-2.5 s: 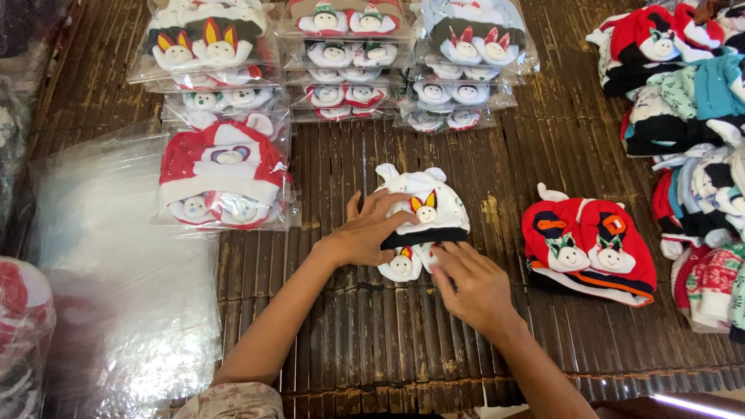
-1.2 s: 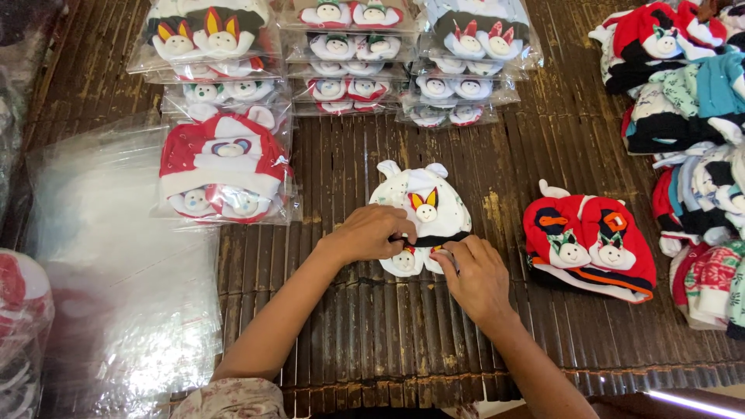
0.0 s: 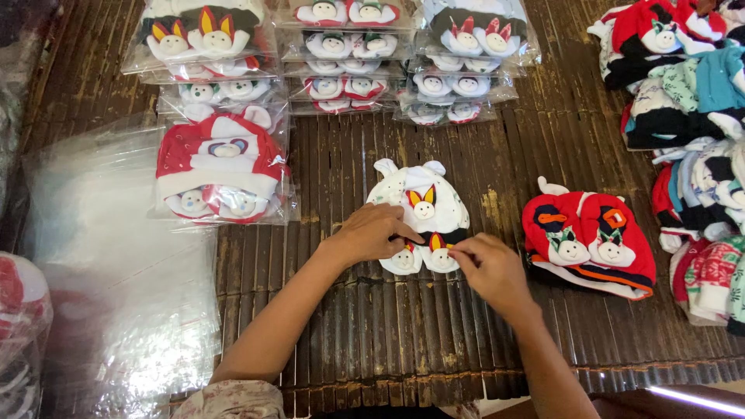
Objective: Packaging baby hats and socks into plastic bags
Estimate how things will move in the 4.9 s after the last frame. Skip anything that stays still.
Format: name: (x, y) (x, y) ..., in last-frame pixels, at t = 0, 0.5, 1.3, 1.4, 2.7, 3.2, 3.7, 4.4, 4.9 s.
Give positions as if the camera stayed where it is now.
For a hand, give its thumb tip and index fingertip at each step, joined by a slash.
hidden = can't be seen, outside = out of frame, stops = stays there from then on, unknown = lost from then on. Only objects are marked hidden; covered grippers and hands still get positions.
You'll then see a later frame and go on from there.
left hand: (398, 242)/(415, 243) (398, 242)/(412, 245) (385, 243)/(386, 236) (382, 239)/(387, 237) (374, 247)/(383, 241) (372, 246)/(381, 238) (375, 251)/(380, 247) (389, 253)/(392, 249) (389, 245)/(391, 243)
right hand: (454, 255)/(458, 254) (450, 247)/(452, 245) (420, 257)/(421, 248) (408, 247)/(412, 244) (406, 248)/(403, 248) (390, 259)/(396, 252) (402, 241)/(405, 243) (424, 247)/(420, 239) (416, 233)/(417, 232)

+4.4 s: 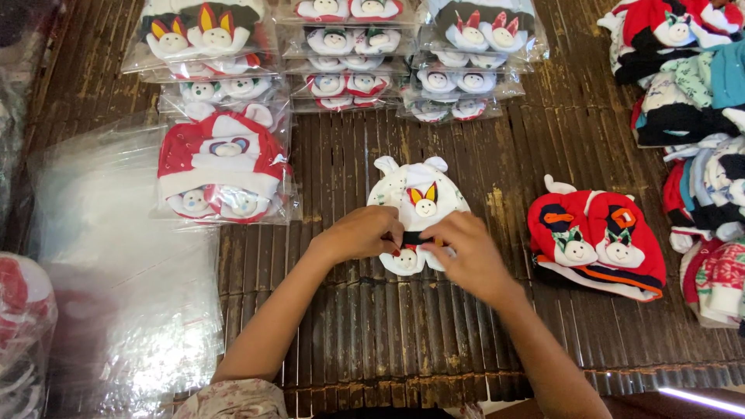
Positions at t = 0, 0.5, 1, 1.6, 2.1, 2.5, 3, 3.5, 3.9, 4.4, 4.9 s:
left hand: (393, 251)/(395, 248) (392, 244)/(395, 241) (410, 244)/(406, 238) (416, 234)/(423, 227) (407, 209)/(420, 202) (405, 171)/(403, 162) (391, 152)/(397, 153) (396, 171)/(366, 177) (371, 171)/(371, 166) (444, 192)/(454, 179) (423, 210)/(430, 200)
right hand: (427, 246)/(424, 238) (419, 232)/(420, 231) (444, 238)/(445, 231) (446, 225)/(445, 224) (408, 243)/(411, 230) (398, 250)/(402, 229) (398, 251)/(400, 232) stops

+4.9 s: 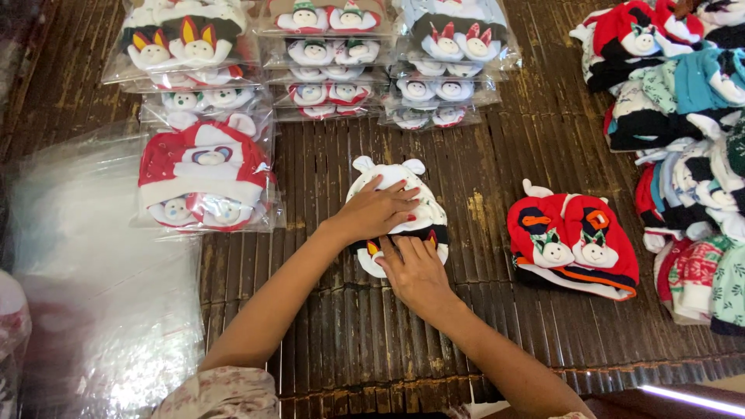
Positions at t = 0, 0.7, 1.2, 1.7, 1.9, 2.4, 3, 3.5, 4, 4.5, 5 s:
white bunny baby hat and socks set: (397, 218) (396, 217) (396, 217) (396, 217) (396, 217) (396, 217) (396, 217) (396, 217) (399, 221) (419, 259) (417, 262)
clear plastic bag: hidden hidden (107, 267) (86, 260) (149, 219) (387, 206) (392, 191) (402, 184) (405, 183) (407, 186) (397, 191)
left hand: (408, 214)/(416, 204) (177, 301)/(150, 277) (100, 294)/(105, 291) outside/(13, 277) (208, 270)/(194, 262) (406, 259)/(414, 234) (376, 240)/(387, 232) (386, 215)/(388, 210) (393, 223)/(393, 218) (400, 207)/(422, 199) (395, 211)/(412, 196)
right hand: (379, 257)/(383, 241) (378, 256)/(383, 234) (378, 257)/(382, 235) (379, 256)/(383, 234) (379, 257)/(380, 236) (430, 219)/(418, 205) (436, 217)/(431, 222) (432, 218)/(442, 206) (406, 230)/(425, 211) (419, 247)/(433, 213) (419, 253)/(425, 217)

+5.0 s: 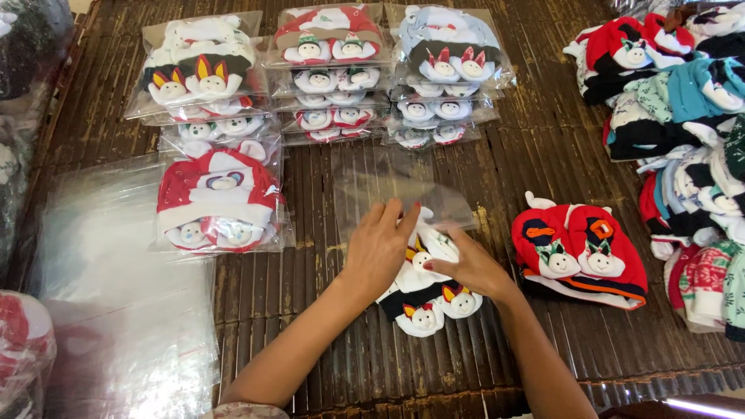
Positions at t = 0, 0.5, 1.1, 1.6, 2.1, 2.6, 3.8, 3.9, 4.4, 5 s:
white bunny baby hat and socks set: (426, 275) (418, 285) (418, 279) (424, 275) (429, 271) (432, 270) (431, 242) (430, 239) (421, 243) (417, 242)
clear plastic bag: (403, 206) (391, 206) (393, 202) (394, 202) (395, 208) (389, 207) (384, 209) (381, 206) (392, 211) (392, 212)
left hand: (402, 225)/(417, 210) (403, 252)/(399, 252) (408, 229)/(418, 227) (414, 227)/(428, 213) (450, 254)/(451, 240) (429, 251)/(444, 215) (425, 241)/(443, 217) (422, 239)/(441, 213) (438, 257)/(463, 232) (436, 242)/(456, 216)
right hand: (428, 266)/(432, 230) (439, 278)/(426, 253) (440, 262)/(442, 252) (401, 273)/(401, 247) (407, 276)/(407, 254) (473, 261)/(490, 250) (456, 248)/(475, 230) (471, 247)/(477, 234) (453, 258)/(460, 238) (430, 260)/(442, 245)

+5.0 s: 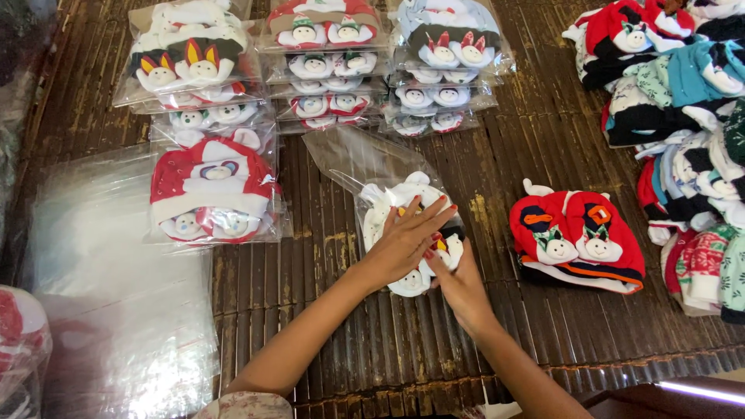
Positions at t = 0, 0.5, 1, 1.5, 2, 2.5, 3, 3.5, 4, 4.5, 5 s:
white bunny baby hat and socks set: (413, 235) (420, 238) (414, 234) (416, 235) (412, 229) (409, 210) stops
clear plastic bag: (388, 205) (394, 209) (401, 216) (401, 216) (407, 214) (409, 215) (408, 221) stops
left hand: (432, 235)/(452, 208) (427, 249)/(457, 223) (429, 271)/(459, 239) (442, 254)/(463, 234) (444, 276)/(468, 258) (446, 276)/(473, 256) (443, 279)/(472, 262) (451, 279)/(472, 259) (396, 201)/(406, 185) (389, 205)/(399, 188) (363, 198)/(356, 208)
right hand: (426, 253)/(438, 237) (444, 251)/(446, 250) (446, 260)/(445, 249) (432, 300)/(438, 279) (399, 279)/(401, 241) (385, 249)/(396, 208) (392, 247)/(409, 208) (399, 250)/(406, 214) (396, 275)/(402, 234) (402, 286)/(408, 242) (485, 238)/(477, 242)

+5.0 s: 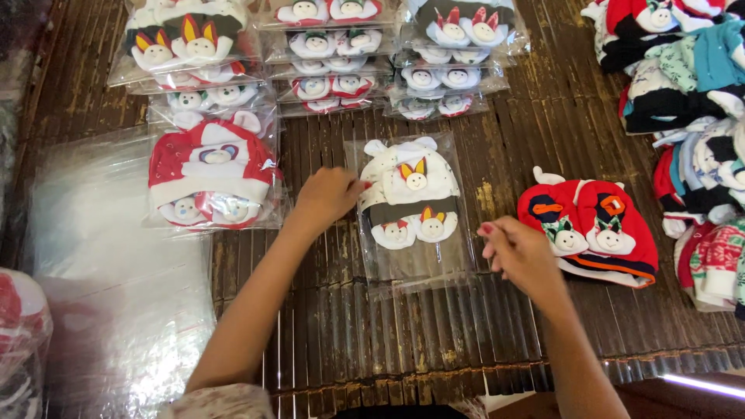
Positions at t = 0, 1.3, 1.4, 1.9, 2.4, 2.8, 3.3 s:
white bunny baby hat and socks set: (410, 194) (407, 186) (408, 183) (402, 187) (408, 188) (410, 189) (338, 151)
clear plastic bag: (411, 213) (408, 191) (409, 187) (403, 189) (409, 188) (410, 189) (337, 152)
left hand: (362, 187)/(356, 197) (345, 226)/(349, 228) (343, 223)/(349, 222) (351, 237)/(349, 229) (351, 215)/(347, 213) (359, 217)/(354, 198) (273, 179)/(276, 169)
right hand: (487, 229)/(479, 233) (482, 217)/(474, 218) (486, 212)/(479, 211) (465, 227)/(461, 227) (467, 223)/(471, 215) (463, 223)/(465, 200) (396, 201)/(388, 185)

